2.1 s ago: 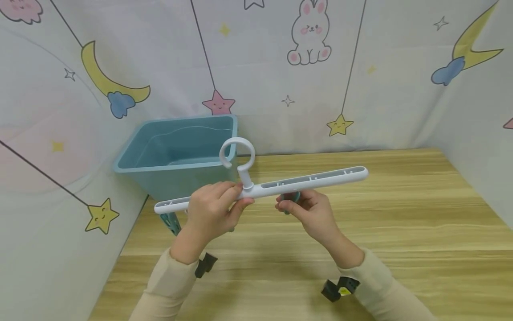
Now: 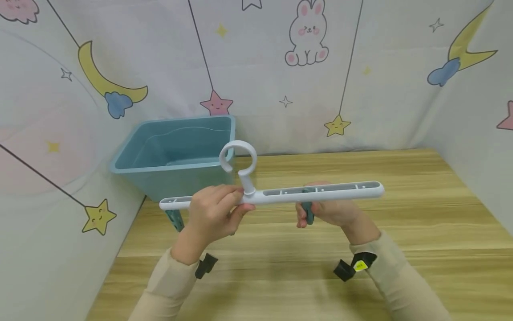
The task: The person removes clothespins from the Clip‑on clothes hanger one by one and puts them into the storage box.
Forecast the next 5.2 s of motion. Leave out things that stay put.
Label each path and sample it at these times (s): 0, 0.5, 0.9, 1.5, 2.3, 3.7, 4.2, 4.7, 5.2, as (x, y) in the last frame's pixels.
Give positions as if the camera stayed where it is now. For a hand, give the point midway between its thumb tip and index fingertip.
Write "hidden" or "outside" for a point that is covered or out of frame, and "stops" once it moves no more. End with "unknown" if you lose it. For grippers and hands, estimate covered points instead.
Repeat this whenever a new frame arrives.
white clip-on clothes hanger: (252, 197) (240, 194) (238, 197) (239, 197) (243, 198) (248, 199) (253, 200) (261, 201) (266, 202)
teal clothespin: (308, 210) (295, 204) (280, 167) (250, 147) (226, 144) hidden hidden hidden hidden
teal clothespin: (175, 219) (165, 224) (160, 226) (158, 227) (158, 227) (162, 226) (165, 226) (171, 225) (176, 225)
gray clothespin: hidden hidden hidden hidden hidden (181, 217) (184, 217) (192, 217) (198, 217)
left hand: (244, 201) (234, 199) (232, 200) (232, 200) (235, 200) (242, 202) (247, 201) (254, 202) (261, 204)
right hand: (304, 209) (286, 202) (269, 170) (235, 146) (218, 145) (318, 145) (307, 160) (265, 199) (265, 207)

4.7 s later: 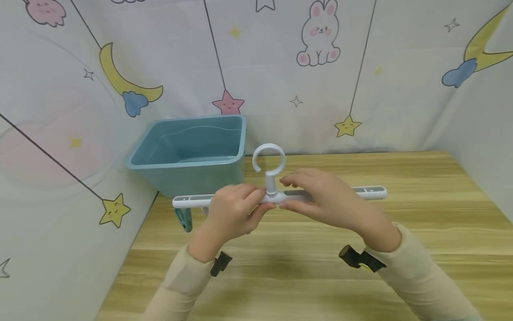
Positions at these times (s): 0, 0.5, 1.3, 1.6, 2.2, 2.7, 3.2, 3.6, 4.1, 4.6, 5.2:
white clip-on clothes hanger: (272, 198) (277, 199) (285, 197) (298, 191) (318, 185) (328, 183) (330, 186) (331, 187) stops
teal clothespin: (185, 218) (189, 219) (194, 214) (205, 208) (223, 198) (228, 192) (233, 200) (235, 202) (232, 197) (228, 192) (227, 191)
gray clothespin: (205, 211) (211, 212) (231, 211) (239, 210) (253, 200) (261, 197) (263, 202) (265, 203) (267, 201) stops
teal clothespin: hidden hidden (256, 224) (264, 214) (281, 206) (288, 204) (291, 209) (293, 209) stops
left hand: (265, 199) (271, 201) (261, 195) (239, 187) (214, 176) (224, 179) (238, 194) (239, 195) (238, 192) (238, 187) (238, 188)
right hand: (276, 196) (275, 204) (283, 201) (295, 196) (313, 192) (323, 189) (324, 193) (326, 194) stops

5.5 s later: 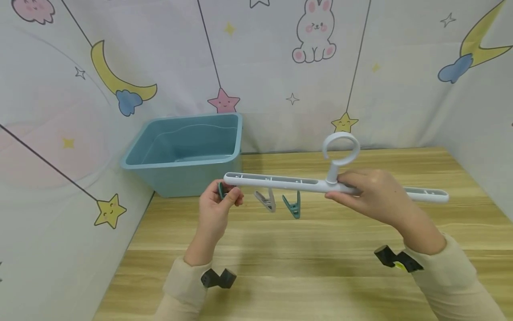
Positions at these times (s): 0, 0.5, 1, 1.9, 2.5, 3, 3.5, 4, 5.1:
white clip-on clothes hanger: (331, 185) (332, 186) (332, 186) (339, 182) (340, 183) (339, 185) (331, 186) (330, 190) (345, 176)
teal clothespin: (223, 192) (226, 191) (233, 199) (234, 200) (236, 196) (230, 192) (223, 189) (227, 188) (211, 159)
gray clothespin: (268, 202) (267, 204) (268, 209) (276, 203) (274, 201) (272, 201) (263, 197) (263, 201) (274, 179)
teal clothespin: (293, 207) (293, 210) (296, 212) (302, 206) (302, 206) (300, 206) (290, 206) (290, 210) (302, 192)
left hand: (235, 187) (230, 191) (227, 197) (239, 195) (242, 191) (240, 189) (230, 180) (227, 180) (216, 156)
right hand: (326, 192) (327, 193) (327, 194) (337, 190) (337, 190) (336, 193) (326, 196) (324, 201) (342, 190)

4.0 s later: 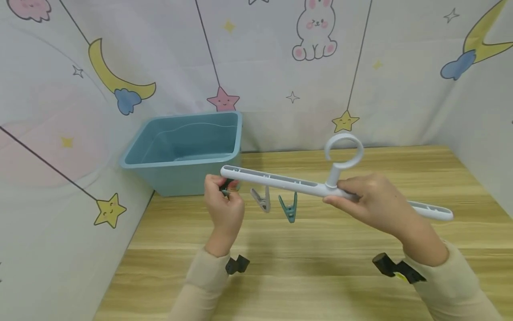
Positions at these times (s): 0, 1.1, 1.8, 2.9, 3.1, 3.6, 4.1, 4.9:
white clip-on clothes hanger: (330, 190) (345, 175) (347, 178) (347, 181) (347, 180) (347, 180) (346, 181) (339, 185)
teal clothespin: (226, 187) (210, 158) (200, 140) hidden hidden hidden hidden hidden
gray clothespin: (262, 201) (273, 179) (279, 183) (279, 187) (279, 186) (278, 186) (277, 188) (272, 193)
teal clothespin: (289, 210) (301, 192) (305, 195) (305, 199) (306, 198) (305, 197) (304, 199) (300, 204)
left hand: (226, 180) (215, 155) (206, 135) (215, 149) (215, 147) (223, 153) (246, 176) (270, 184)
right hand: (324, 201) (342, 190) (341, 190) (337, 190) (338, 190) (338, 189) (335, 191) (330, 193)

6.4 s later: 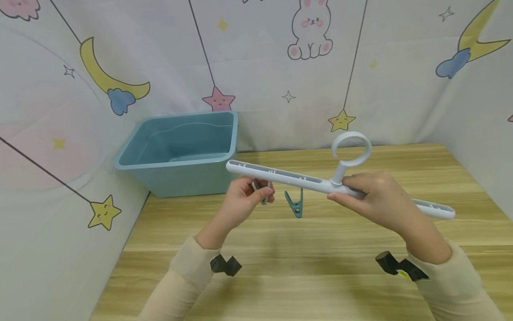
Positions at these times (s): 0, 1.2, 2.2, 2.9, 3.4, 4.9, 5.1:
white clip-on clothes hanger: (335, 186) (327, 187) (316, 187) (331, 175) (338, 166) (338, 174) (338, 174)
gray clothespin: (263, 192) (254, 186) (249, 178) (231, 163) (220, 152) hidden hidden
teal clothespin: (296, 206) (289, 203) (278, 200) (290, 188) (298, 182) (299, 192) (299, 192)
left hand: (269, 188) (261, 181) (249, 171) (239, 159) (226, 150) (216, 143) (216, 144)
right hand: (326, 195) (319, 197) (310, 198) (323, 187) (332, 179) (331, 185) (331, 185)

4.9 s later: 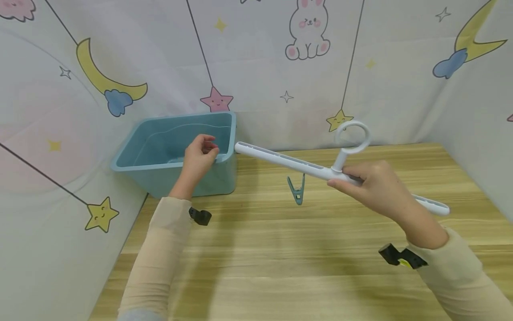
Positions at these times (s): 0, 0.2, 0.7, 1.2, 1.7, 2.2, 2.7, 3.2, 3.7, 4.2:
white clip-on clothes hanger: (336, 175) (336, 175) (335, 175) (330, 176) (324, 179) (318, 184) (316, 184) stops
teal clothespin: (297, 193) (297, 193) (296, 194) (291, 194) (286, 199) (281, 203) (276, 200) (274, 197) (271, 190) (270, 192)
left hand: (214, 144) (214, 145) (216, 146) (250, 173) (279, 188) (286, 195) (281, 193) stops
right hand: (329, 185) (330, 186) (328, 186) (324, 187) (316, 189) (313, 193) (311, 195) stops

